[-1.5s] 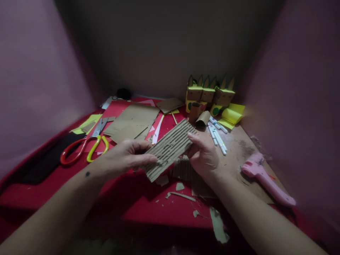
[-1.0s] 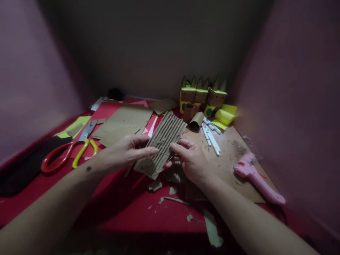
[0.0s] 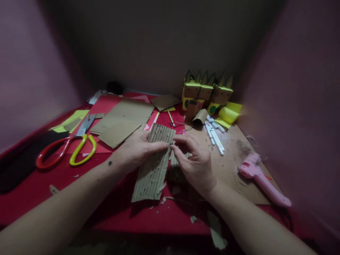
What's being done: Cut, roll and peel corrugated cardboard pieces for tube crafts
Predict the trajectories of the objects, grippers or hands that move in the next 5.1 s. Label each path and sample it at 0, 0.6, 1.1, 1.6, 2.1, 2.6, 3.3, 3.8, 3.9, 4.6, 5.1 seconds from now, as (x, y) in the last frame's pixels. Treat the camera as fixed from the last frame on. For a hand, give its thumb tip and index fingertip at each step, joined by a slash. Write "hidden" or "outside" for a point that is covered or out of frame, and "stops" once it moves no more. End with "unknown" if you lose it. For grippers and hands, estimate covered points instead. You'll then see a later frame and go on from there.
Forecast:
corrugated cardboard rectangle: (155, 161) (149, 166) (150, 169) (145, 169) stops
left hand: (171, 145)/(170, 142) (168, 149)/(165, 148) (170, 150)/(169, 148) (168, 153)/(166, 152) (166, 152)/(164, 150) (167, 155)/(165, 153) (166, 153)/(166, 150) (167, 154)/(166, 153) stops
right hand: (174, 146)/(172, 142) (172, 150)/(168, 148) (177, 149)/(171, 151) (173, 149)/(169, 154) (174, 149)/(170, 153) (172, 153)/(169, 161) (173, 151)/(170, 153) (172, 153)/(170, 157) (172, 153)/(170, 157) (172, 153)/(170, 156) (176, 149)/(175, 153)

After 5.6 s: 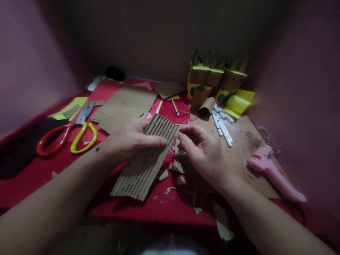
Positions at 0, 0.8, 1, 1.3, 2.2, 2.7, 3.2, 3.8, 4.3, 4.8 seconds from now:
corrugated cardboard rectangle: (146, 157) (156, 156) (160, 150) (163, 148) (165, 154) (164, 148) (165, 146) (169, 140) stops
left hand: (170, 143)/(171, 140) (176, 137)/(174, 145) (174, 136)/(165, 115) (177, 145)/(178, 141) (176, 143)/(175, 146) (167, 139)/(162, 149) (175, 144)/(177, 143) (178, 146)/(179, 146) (177, 147)/(181, 145) (177, 146)/(179, 143)
right hand: (179, 135)/(178, 134) (176, 138)/(177, 145) (178, 137)/(178, 145) (178, 138)/(178, 147) (178, 139)/(179, 149) (182, 133)/(185, 139) (181, 132)/(183, 141) (181, 133)/(183, 139) (182, 132)/(183, 140) (181, 133)/(186, 135)

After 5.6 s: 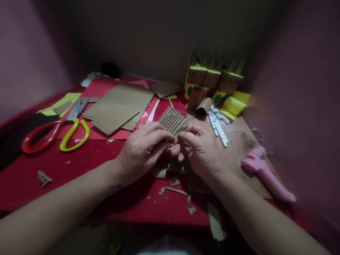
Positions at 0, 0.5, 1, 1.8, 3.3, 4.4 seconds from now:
corrugated cardboard rectangle: (164, 137) (162, 138) (157, 145) (155, 152) (155, 159) (155, 157)
left hand: (171, 142)/(172, 143) (163, 136)/(164, 143) (169, 141)/(170, 149) (170, 144)/(169, 151) (168, 142)/(166, 150) (169, 145)/(171, 147)

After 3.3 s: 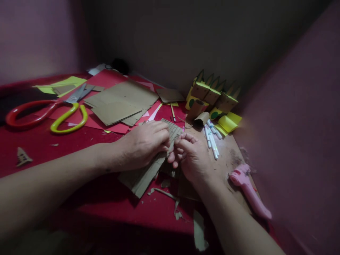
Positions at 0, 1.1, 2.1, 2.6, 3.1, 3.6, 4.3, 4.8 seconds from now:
corrugated cardboard rectangle: (153, 157) (154, 154) (161, 147) (171, 129) (165, 122) (169, 118) (165, 105) (166, 105)
left hand: (168, 143)/(165, 150) (169, 146)/(171, 148) (167, 140)/(160, 148) (169, 130)/(165, 134) (164, 117)/(163, 128) (171, 127)/(170, 138) (165, 139)/(161, 144) (166, 140)/(163, 146)
right hand: (174, 142)/(180, 141) (179, 139)/(184, 139) (182, 138)/(187, 139) (171, 136)/(172, 141) (163, 144)/(168, 150) (168, 137)/(172, 140) (170, 145)/(169, 146) (171, 145)/(169, 148)

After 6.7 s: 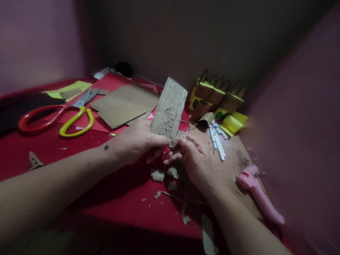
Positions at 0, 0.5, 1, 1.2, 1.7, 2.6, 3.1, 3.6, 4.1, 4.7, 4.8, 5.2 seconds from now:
corrugated cardboard rectangle: (169, 113) (173, 113) (175, 115) (176, 116) (181, 115) (167, 99) (174, 102) (178, 113) (177, 112) (162, 87) (165, 89) (189, 111)
thin brown paper strip: hidden (175, 143) (180, 139) (183, 136) (193, 131) (127, 209) hidden hidden hidden hidden hidden hidden
left hand: (172, 145)/(170, 146) (168, 149)/(169, 148) (169, 149)/(167, 149) (168, 150)/(165, 150) (167, 146)/(162, 148) (164, 129)/(156, 130) (170, 134)/(162, 138) (169, 140)/(157, 147) (170, 140)/(158, 147) (164, 120)/(153, 126) (165, 123)/(155, 128) (170, 133)/(165, 133)
right hand: (177, 138)/(178, 145) (178, 146)/(179, 156) (187, 142)/(186, 151) (190, 141)/(189, 149) (203, 136)/(199, 138) (150, 189)/(154, 202) (188, 118)/(188, 116) (189, 121)/(186, 125) (200, 118)/(199, 123) (166, 155)/(158, 156) (172, 138)/(169, 137) (182, 121)/(181, 131)

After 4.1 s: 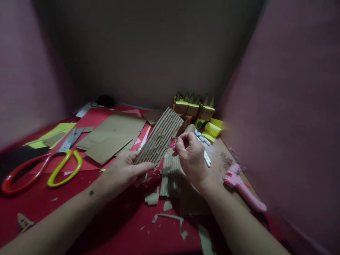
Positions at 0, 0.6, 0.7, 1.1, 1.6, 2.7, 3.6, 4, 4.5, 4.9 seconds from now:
corrugated cardboard rectangle: (159, 139) (142, 122) (144, 123) (168, 136) (166, 141) (173, 141) (174, 141) stops
left hand: (157, 165)/(148, 174) (148, 149)/(139, 156) (149, 152)/(142, 157) (155, 159)/(152, 159) (153, 157)/(151, 162) (155, 163)/(157, 164) (156, 167)/(158, 169) (156, 166)/(159, 168) (157, 166)/(159, 167) (155, 164)/(156, 167)
right hand: (179, 138)/(179, 142) (155, 180)/(148, 184) (158, 164)/(155, 163) (164, 147)/(165, 154) (161, 151)/(156, 155) (161, 152)/(163, 158) (160, 154)/(163, 160) (160, 154)/(161, 160) (160, 155)/(162, 161) (160, 154)/(164, 161)

